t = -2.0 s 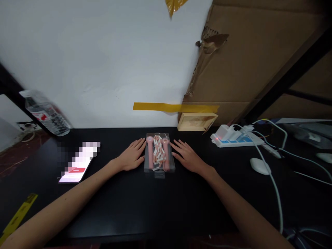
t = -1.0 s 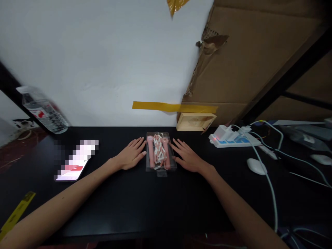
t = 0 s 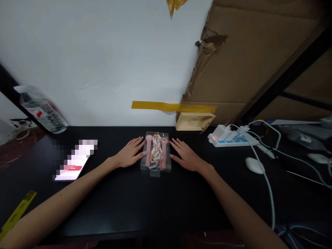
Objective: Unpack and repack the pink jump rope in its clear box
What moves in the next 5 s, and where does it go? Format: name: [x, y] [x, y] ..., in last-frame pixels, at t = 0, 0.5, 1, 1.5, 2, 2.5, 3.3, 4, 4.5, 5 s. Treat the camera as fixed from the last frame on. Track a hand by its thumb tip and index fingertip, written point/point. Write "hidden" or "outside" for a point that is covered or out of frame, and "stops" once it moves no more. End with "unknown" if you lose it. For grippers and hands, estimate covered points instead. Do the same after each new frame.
clear plastic box: [156, 152] [155, 154] [147, 147] [144, 147] [147, 148] [149, 149] [150, 151] [146, 147] [145, 147] [146, 149]
pink and white jump rope: [156, 151] [155, 152] [150, 147] [147, 147] [151, 148] [152, 149] [154, 151] [160, 148] [159, 148] [162, 149]
left hand: [146, 153]/[146, 142] [143, 149]/[148, 143] [146, 142]/[146, 135] [151, 154]/[148, 137] [154, 157]/[152, 137] [155, 161]/[154, 138] [156, 165]/[156, 140] [151, 160]/[151, 136] [151, 160]/[151, 136] [153, 163]/[154, 139]
right hand: [170, 156]/[169, 141] [172, 152]/[173, 137] [169, 156]/[167, 151] [165, 160]/[163, 145] [168, 159]/[167, 145] [170, 153]/[165, 143] [168, 151]/[164, 150] [178, 149]/[177, 151] [169, 159]/[165, 143] [169, 160]/[165, 144]

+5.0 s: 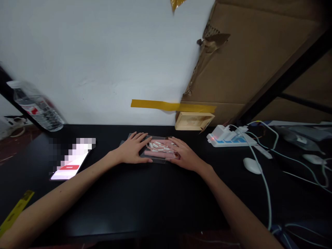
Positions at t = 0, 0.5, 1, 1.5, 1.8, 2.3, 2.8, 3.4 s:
clear plastic box: [145, 149] [145, 148] [148, 142] [148, 131] [152, 131] [154, 127] stops
pink and white jump rope: [161, 149] [170, 148] [178, 145] [184, 145] [178, 150] [154, 150] [156, 151] [157, 152]
left hand: [152, 162]/[153, 138] [151, 161]/[151, 137] [146, 152]/[145, 133] [136, 135]/[137, 132] [136, 135]/[141, 133] [153, 155]/[153, 140] [152, 160]/[153, 142] [152, 160]/[155, 143]
right hand: [168, 159]/[164, 144] [174, 158]/[169, 142] [177, 151]/[177, 139] [186, 153]/[186, 143] [182, 160]/[179, 148] [154, 158]/[151, 142] [160, 163]/[159, 140] [159, 164]/[159, 139]

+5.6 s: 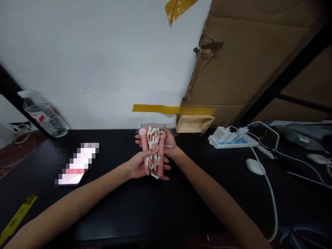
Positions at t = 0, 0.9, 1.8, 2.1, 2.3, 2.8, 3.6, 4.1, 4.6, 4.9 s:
left hand: [158, 151]/[167, 153] [160, 158]/[166, 160] [160, 160]/[170, 162] [160, 161]/[169, 162] [160, 162]/[170, 163] [159, 159]/[173, 157] [158, 158]/[172, 158] [159, 157]/[165, 160] [149, 152]/[154, 144] [157, 162]/[157, 147]

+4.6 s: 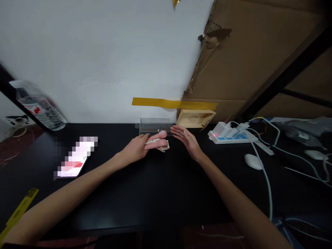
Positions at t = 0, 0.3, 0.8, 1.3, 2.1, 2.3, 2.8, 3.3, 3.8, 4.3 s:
pink and white jump rope: [155, 142] [156, 149] [159, 151] stops
left hand: [148, 147]/[153, 139] [156, 157]/[156, 141] [159, 161]/[159, 142] [156, 159]/[156, 143] [155, 155]/[154, 140] [155, 156]/[154, 140] [155, 156]/[152, 140] [156, 156]/[156, 143] stops
right hand: [183, 129]/[173, 126] [170, 142]/[165, 133] [162, 159]/[160, 138] [163, 159]/[164, 136] [166, 158]/[165, 138] [169, 160]/[166, 138] [168, 158]/[167, 137] [168, 158]/[168, 137] [169, 159]/[166, 140] [166, 159]/[163, 139]

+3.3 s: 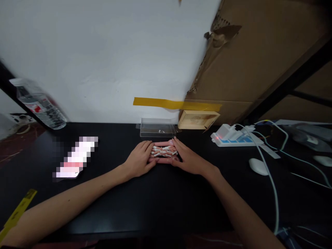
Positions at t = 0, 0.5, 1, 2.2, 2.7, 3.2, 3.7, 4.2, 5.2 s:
clear plastic box: [157, 127] [157, 127] [157, 127] [147, 134] [143, 136] [136, 136] [138, 137] [140, 141] [145, 146]
pink and white jump rope: [162, 151] [162, 152] [161, 152] [166, 151] [170, 152] [171, 150] [171, 149] [174, 147] [169, 147]
left hand: [157, 159]/[158, 144] [156, 159]/[154, 143] [155, 159]/[156, 142] [142, 133]/[139, 125] [141, 138]/[141, 128] [136, 134]/[136, 125] [139, 139]/[140, 127] [141, 142]/[142, 130] [150, 149]/[150, 134]
right hand: [169, 161]/[170, 138] [171, 162]/[168, 142] [167, 162]/[164, 141] [172, 162]/[166, 146] [169, 162]/[167, 140] [166, 161]/[166, 141] [169, 159]/[168, 142] [176, 159]/[174, 138] [172, 150]/[171, 138]

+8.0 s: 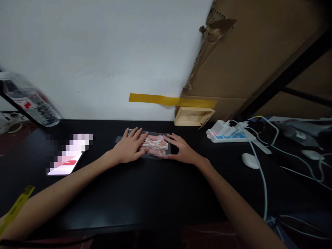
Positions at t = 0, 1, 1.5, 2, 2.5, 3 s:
left hand: [147, 148]/[148, 133] [150, 151]/[151, 135] [150, 150]/[150, 135] [151, 152]/[149, 135] [150, 155]/[149, 132] [150, 155]/[149, 134]
right hand: [164, 157]/[163, 137] [162, 153]/[161, 140] [169, 145]/[169, 133] [169, 145]/[162, 140] [175, 136]/[169, 130] [165, 148]/[161, 139]

